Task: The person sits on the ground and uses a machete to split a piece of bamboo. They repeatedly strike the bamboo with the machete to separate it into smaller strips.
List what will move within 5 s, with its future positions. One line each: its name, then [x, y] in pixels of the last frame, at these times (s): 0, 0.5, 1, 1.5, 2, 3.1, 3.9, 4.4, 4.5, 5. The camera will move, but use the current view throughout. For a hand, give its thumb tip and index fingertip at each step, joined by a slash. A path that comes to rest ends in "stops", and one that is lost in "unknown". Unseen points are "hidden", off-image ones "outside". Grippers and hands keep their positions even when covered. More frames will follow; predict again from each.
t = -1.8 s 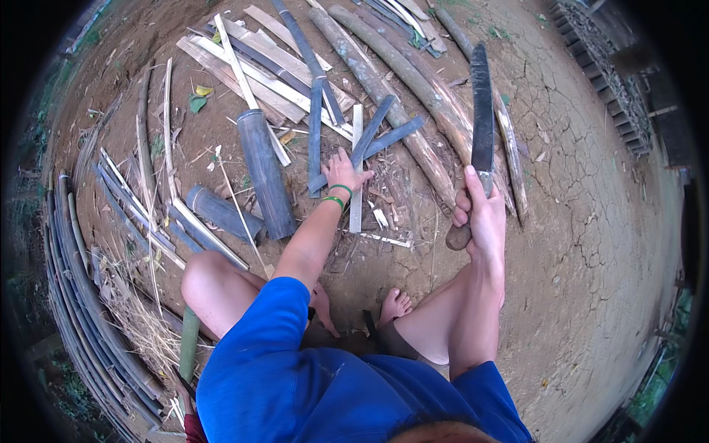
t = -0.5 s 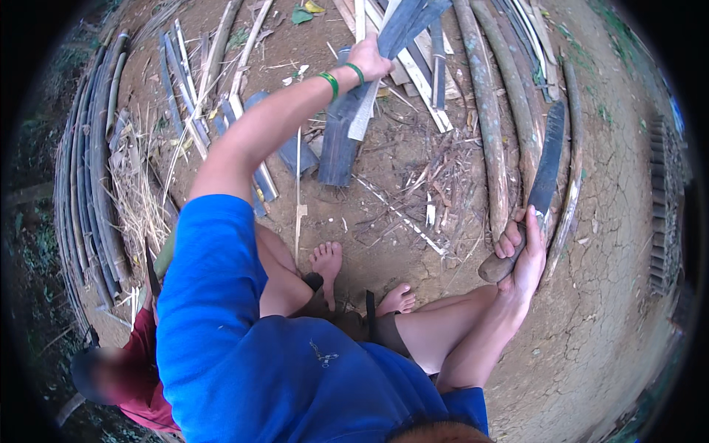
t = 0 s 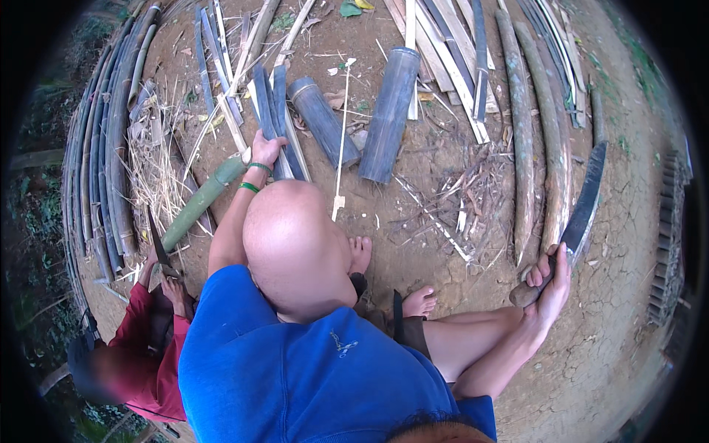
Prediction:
machete: [577, 225] [563, 214] [556, 199] [550, 197] [538, 187] [470, 164] [462, 159] [454, 146] stops
long wide bamboo tube: [390, 115] [390, 115] [390, 115] [396, 136] [430, 182] [448, 136] [448, 137] [442, 128] [443, 129] [448, 133]
left hand: [290, 136]/[272, 126] [313, 93]/[306, 77] [404, 174]/[370, 132] [404, 166]/[371, 133] [433, 141]/[441, 156] [434, 98]/[432, 102] [423, 107]/[437, 114] [434, 93]/[430, 97] [436, 96]/[431, 100] [437, 100]/[432, 105]
right hand: [566, 245]/[552, 249] [550, 225]/[539, 234] [543, 214]/[532, 223] [535, 212]/[526, 222] [520, 206]/[512, 220] [443, 229]/[442, 242] [439, 229]/[441, 245] [434, 216]/[439, 235] [436, 215]/[439, 235] [431, 221]/[440, 238]

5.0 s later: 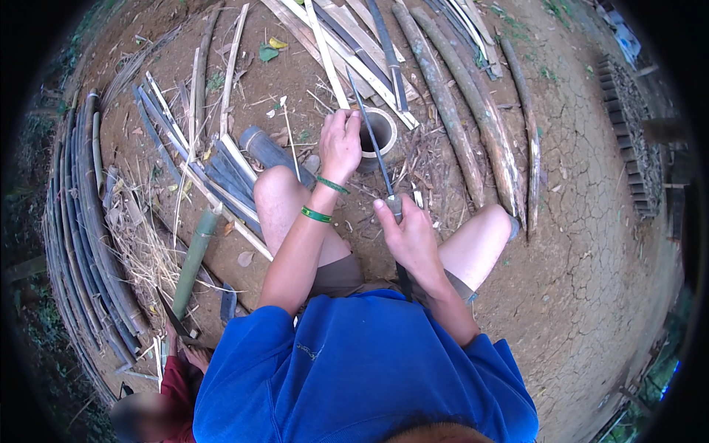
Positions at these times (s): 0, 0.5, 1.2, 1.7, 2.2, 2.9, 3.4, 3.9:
left hand: [355, 114]/[354, 118] [353, 115]/[348, 121] [349, 109]/[348, 120] [325, 108]/[345, 118] [324, 110]/[348, 120] [339, 106]/[347, 116] [319, 46]/[308, 16] [465, 54]/[494, 2]

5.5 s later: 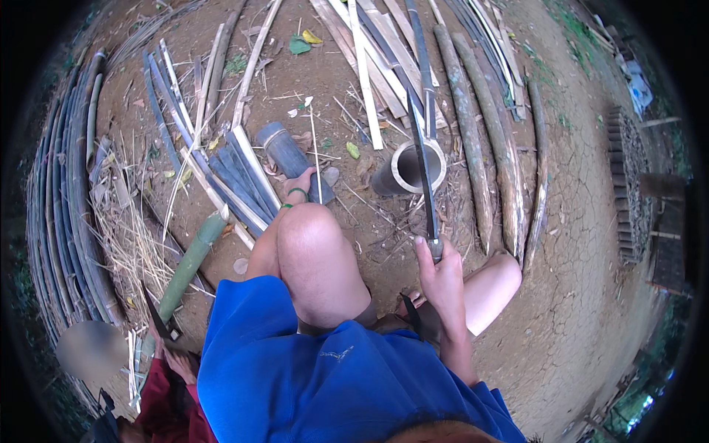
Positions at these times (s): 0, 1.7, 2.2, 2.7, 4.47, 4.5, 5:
machete: [425, 177] [419, 173] [421, 173] [431, 181] [415, 193] [416, 195] [407, 210]
long wide bamboo tube: [410, 169] [410, 169] [410, 169] [410, 169] [410, 169] [410, 169] [414, 205]
short bamboo tube with node ring: [294, 162] hidden outside [598, 119] [295, 117] [314, 91] [397, 83]

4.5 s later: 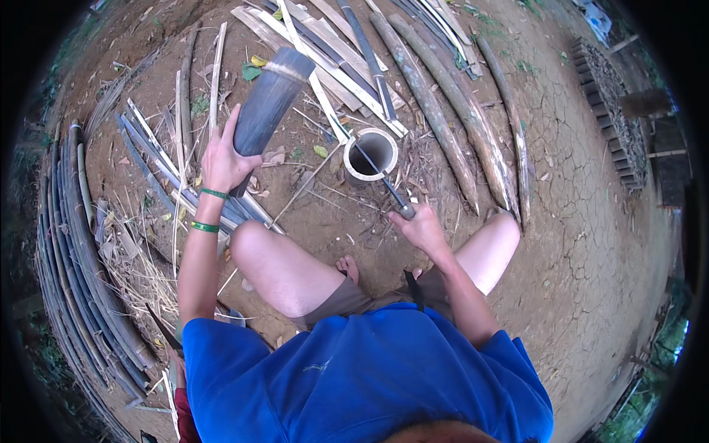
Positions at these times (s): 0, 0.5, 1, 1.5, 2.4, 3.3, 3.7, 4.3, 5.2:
machete: [380, 174] [381, 191] [363, 167] [376, 178] [374, 181] [363, 162] [363, 161] [362, 159] [369, 179]
long wide bamboo tube: [370, 156] [381, 183] [348, 137] [370, 147] [367, 155] [350, 113] [341, 115] [350, 115] [377, 133]
short bamboo tube with node ring: [264, 111] [327, 80] [331, 109] [340, 113] [329, 94] [292, 172] [381, 160] [299, 195] hidden
left hand: [254, 164]/[237, 114] [302, 141]/[295, 70] [303, 150]/[315, 99] [315, 159]/[317, 106] [314, 137]/[304, 86] [303, 210]/[269, 179] [350, 197]/[353, 153] [294, 220]/[278, 187] [371, 166]/[354, 156]
right hand: [391, 217]/[404, 222] [402, 226]/[409, 225] [385, 204]/[391, 204] [392, 207]/[398, 206] [387, 207]/[392, 208] [369, 187]/[373, 190] [364, 185]/[369, 177] [367, 187]/[373, 189] [381, 215]/[388, 220]

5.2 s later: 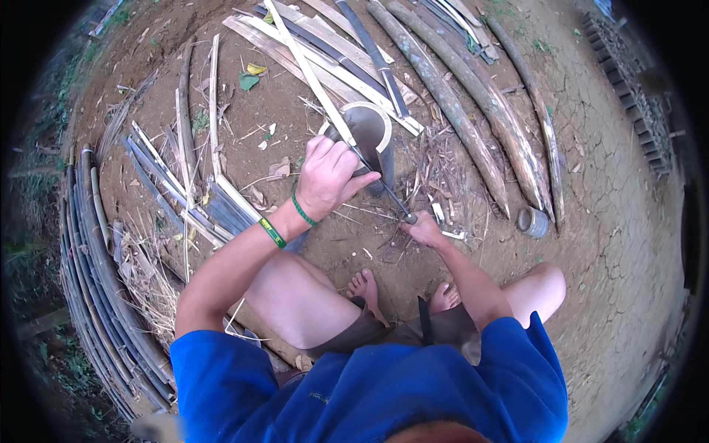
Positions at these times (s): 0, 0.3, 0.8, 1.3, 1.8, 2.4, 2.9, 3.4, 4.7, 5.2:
machete: [384, 186] [396, 187] [429, 150] [423, 172] [395, 195] [397, 193] [397, 193] [395, 206] [397, 195] [397, 201]
long wide bamboo tube: [360, 142] [348, 174] [362, 176] [374, 185] [367, 185] stops
left hand: [376, 177]/[351, 168] [365, 200]/[342, 198] [350, 188]/[348, 169] [373, 199]/[359, 178] [358, 187]/[353, 169] [364, 187]/[357, 172] [365, 188]/[361, 171] [371, 191]/[367, 177] stops
right hand: [401, 225]/[409, 230] [403, 226]/[414, 230] [433, 195]/[441, 206] [423, 258]/[435, 269] [411, 272]/[423, 278] [413, 269]/[426, 275] [414, 268]/[429, 275] [415, 274]/[431, 279] [414, 273]/[431, 280] [410, 281]/[426, 291]

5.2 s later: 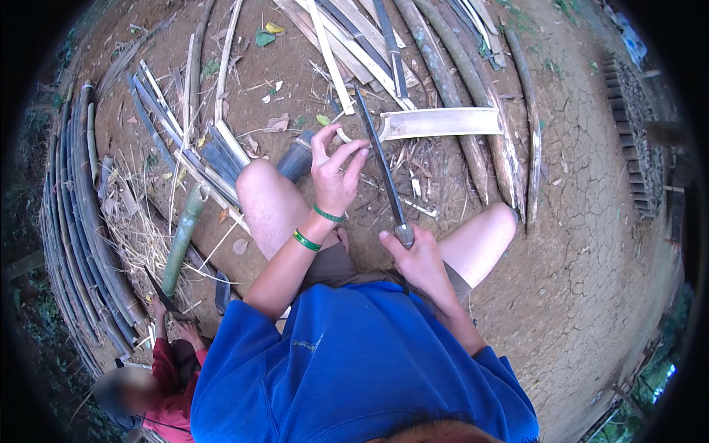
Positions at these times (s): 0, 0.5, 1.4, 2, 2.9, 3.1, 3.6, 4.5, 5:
short bamboo tube with node ring: [296, 158] [296, 158] [296, 158] [292, 163] [228, 67] [214, 26] outside [450, 9] outside
left hand: [364, 153]/[363, 142] [364, 150]/[364, 140] [363, 152]/[360, 139] [303, 143]/[278, 129] [233, 98]/[198, 80] [213, 73]/[181, 18] [236, 60]/outside [305, 102]/outside [283, 58]/outside
right hand: [383, 234]/[395, 247] [385, 221]/[395, 229] [386, 221]/[397, 232] [388, 227]/[397, 238] [383, 226]/[393, 237] [383, 223]/[393, 235] [380, 226]/[387, 237] [386, 227]/[393, 234] [388, 224]/[395, 231]

